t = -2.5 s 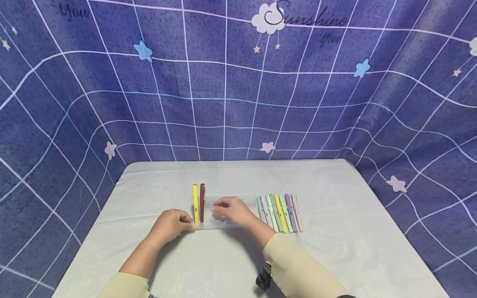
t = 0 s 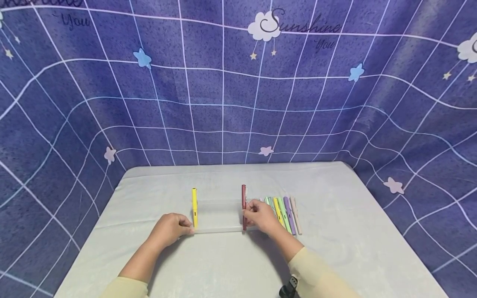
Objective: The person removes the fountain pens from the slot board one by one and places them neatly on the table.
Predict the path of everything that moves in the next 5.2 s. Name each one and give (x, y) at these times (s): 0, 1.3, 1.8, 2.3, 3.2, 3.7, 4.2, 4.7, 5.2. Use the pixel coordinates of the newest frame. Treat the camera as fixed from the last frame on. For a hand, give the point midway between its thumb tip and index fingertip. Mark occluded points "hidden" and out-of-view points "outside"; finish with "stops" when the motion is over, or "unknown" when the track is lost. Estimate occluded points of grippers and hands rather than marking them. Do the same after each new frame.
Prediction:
dark red fountain pen: (244, 207) (293, 205) (302, 213) stops
yellow fountain pen: (195, 208) (195, 208) (195, 208) (195, 208) (195, 208) (195, 208) (194, 207) (200, 210) (210, 210)
right hand: (240, 212) (288, 209) (298, 217) (291, 205) (216, 211) (192, 212) (187, 214) (192, 214) (202, 214)

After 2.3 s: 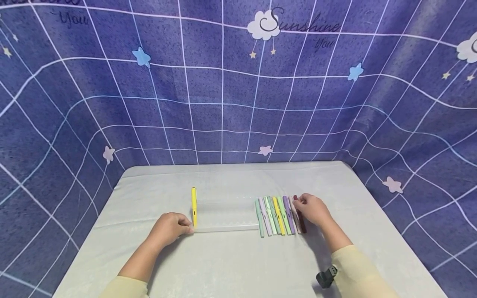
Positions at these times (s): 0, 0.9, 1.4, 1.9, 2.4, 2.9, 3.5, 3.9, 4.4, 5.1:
yellow fountain pen: (195, 207) (195, 207) (195, 207) (194, 207) (199, 210) (209, 209) (218, 209) (227, 207) (237, 206) (254, 204)
right hand: (291, 204) (215, 211) (192, 211) (186, 213) (191, 213) (202, 214) (212, 213) (221, 212) (231, 211) (248, 207)

